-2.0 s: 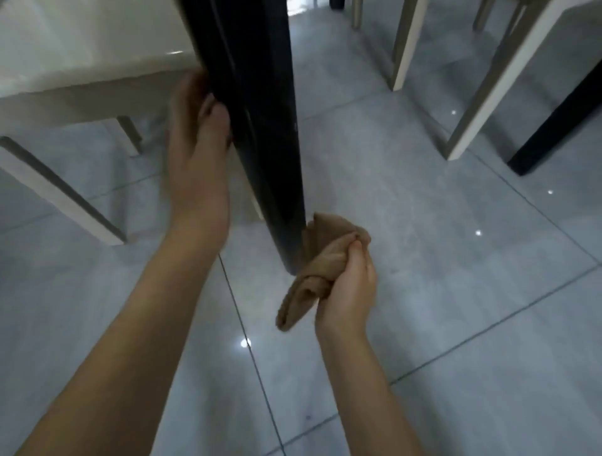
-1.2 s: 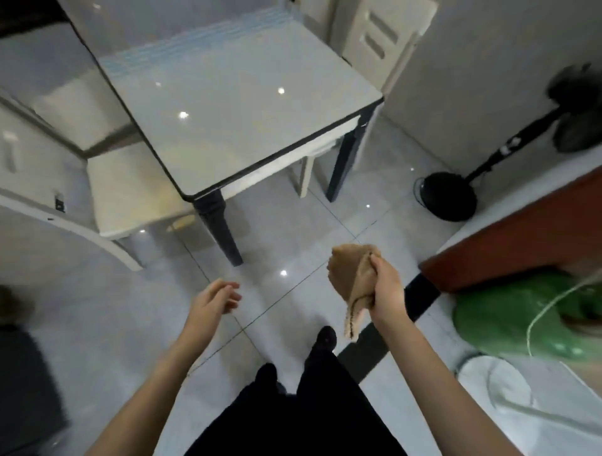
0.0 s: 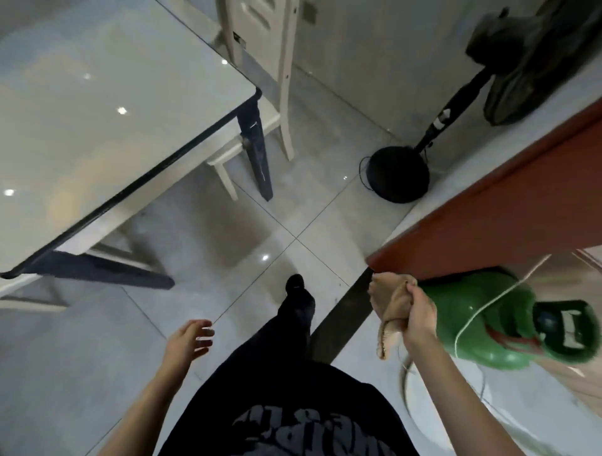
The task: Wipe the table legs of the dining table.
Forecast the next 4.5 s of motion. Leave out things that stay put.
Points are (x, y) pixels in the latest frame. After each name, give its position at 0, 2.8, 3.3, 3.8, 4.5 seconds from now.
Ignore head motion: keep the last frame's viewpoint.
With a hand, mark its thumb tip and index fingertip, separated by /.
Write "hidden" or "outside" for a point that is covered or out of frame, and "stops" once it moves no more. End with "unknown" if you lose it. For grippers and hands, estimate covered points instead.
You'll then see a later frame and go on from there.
brown cleaning cloth: (390, 306) hidden (259, 129) (260, 106) (259, 142)

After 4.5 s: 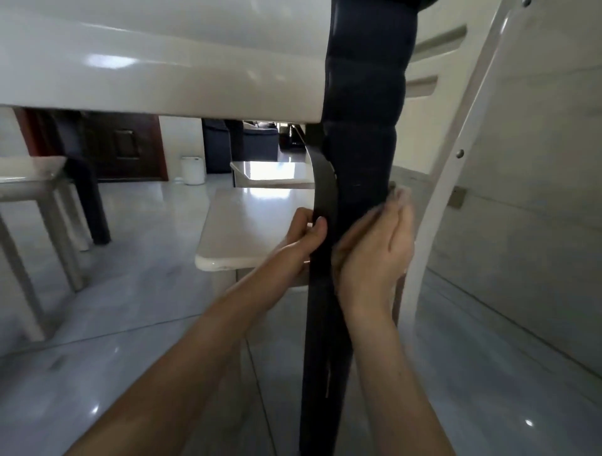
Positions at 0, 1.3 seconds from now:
brown cleaning cloth: (362, 230) (336, 370)
right hand: (399, 199)/(372, 193) (360, 340)/(354, 314)

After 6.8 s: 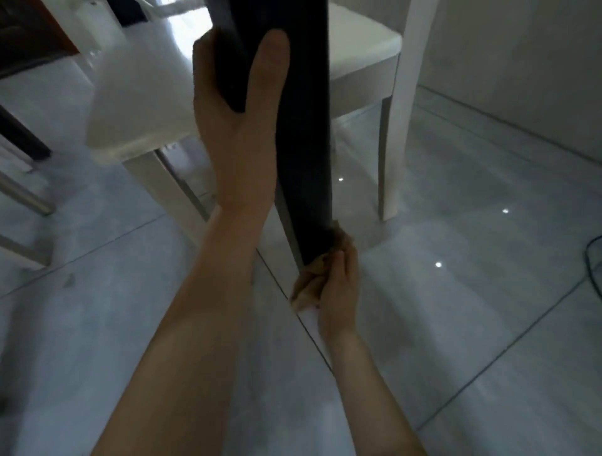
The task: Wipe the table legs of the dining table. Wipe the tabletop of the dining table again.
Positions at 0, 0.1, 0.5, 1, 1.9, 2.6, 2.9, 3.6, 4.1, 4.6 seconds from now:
brown cleaning cloth: (315, 275) (318, 257) hidden hidden hidden hidden hidden hidden hidden hidden
right hand: (337, 254)/(331, 233) (344, 238)/(336, 214) unknown

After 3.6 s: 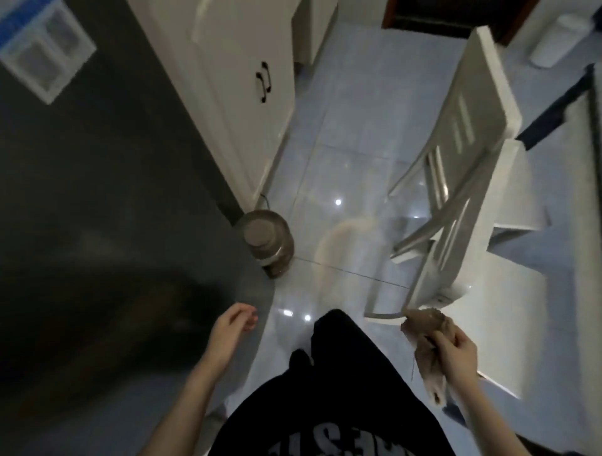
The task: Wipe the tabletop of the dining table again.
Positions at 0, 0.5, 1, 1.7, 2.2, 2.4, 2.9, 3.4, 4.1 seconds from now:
brown cleaning cloth: (425, 346) (390, 227) (404, 122) (432, 12) outside outside outside outside outside
left hand: (248, 314)/(258, 315) (260, 212)/(267, 214) (277, 139)/(283, 137) (334, 21)/(339, 22) outside outside outside outside outside
right hand: (432, 338)/(427, 328) (399, 223)/(393, 211) (411, 117)/(407, 109) (438, 11)/(436, 2) outside outside outside outside outside

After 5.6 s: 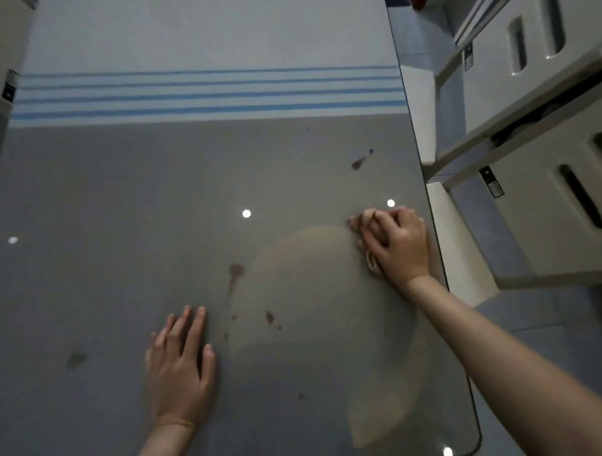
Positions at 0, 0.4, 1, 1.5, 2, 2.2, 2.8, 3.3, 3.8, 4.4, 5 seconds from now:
brown cleaning cloth: (374, 237) (365, 134) (359, 136) (309, 261) (235, 196) (292, 300) (290, 321) (354, 234) (392, 320) (337, 145) (283, 349)
right hand: (366, 228)/(374, 217) (363, 116)/(380, 109) (355, 124)/(372, 118) (285, 276)/(284, 266) (200, 193)/(210, 182) (268, 312)/(268, 298) (258, 322)/(261, 308) (338, 229)/(352, 214) (376, 318)/(379, 304) (324, 137)/(340, 121) (244, 363)/(244, 349)

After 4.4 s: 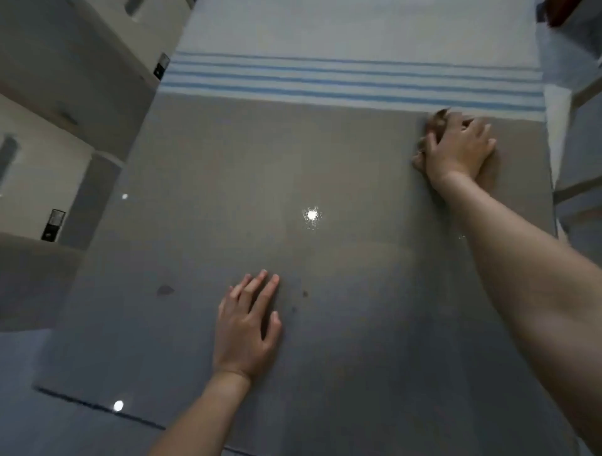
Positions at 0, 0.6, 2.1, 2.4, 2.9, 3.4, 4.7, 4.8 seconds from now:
brown cleaning cloth: (447, 146) (351, 342) (211, 338) (253, 221) (205, 339) (183, 132) (221, 136) (188, 138)
left hand: (273, 312)/(274, 277) (273, 315)/(273, 279) (103, 315)/(105, 284) (103, 314)/(103, 282) (101, 317)/(106, 287) (104, 318)/(109, 286) stops
right hand: (434, 134)/(456, 120) (308, 343)/(309, 330) (173, 354)/(173, 337) (230, 213)/(240, 200) (178, 374)/(178, 366) (153, 122)/(167, 116) (198, 122)/(214, 119) (165, 127)/(180, 122)

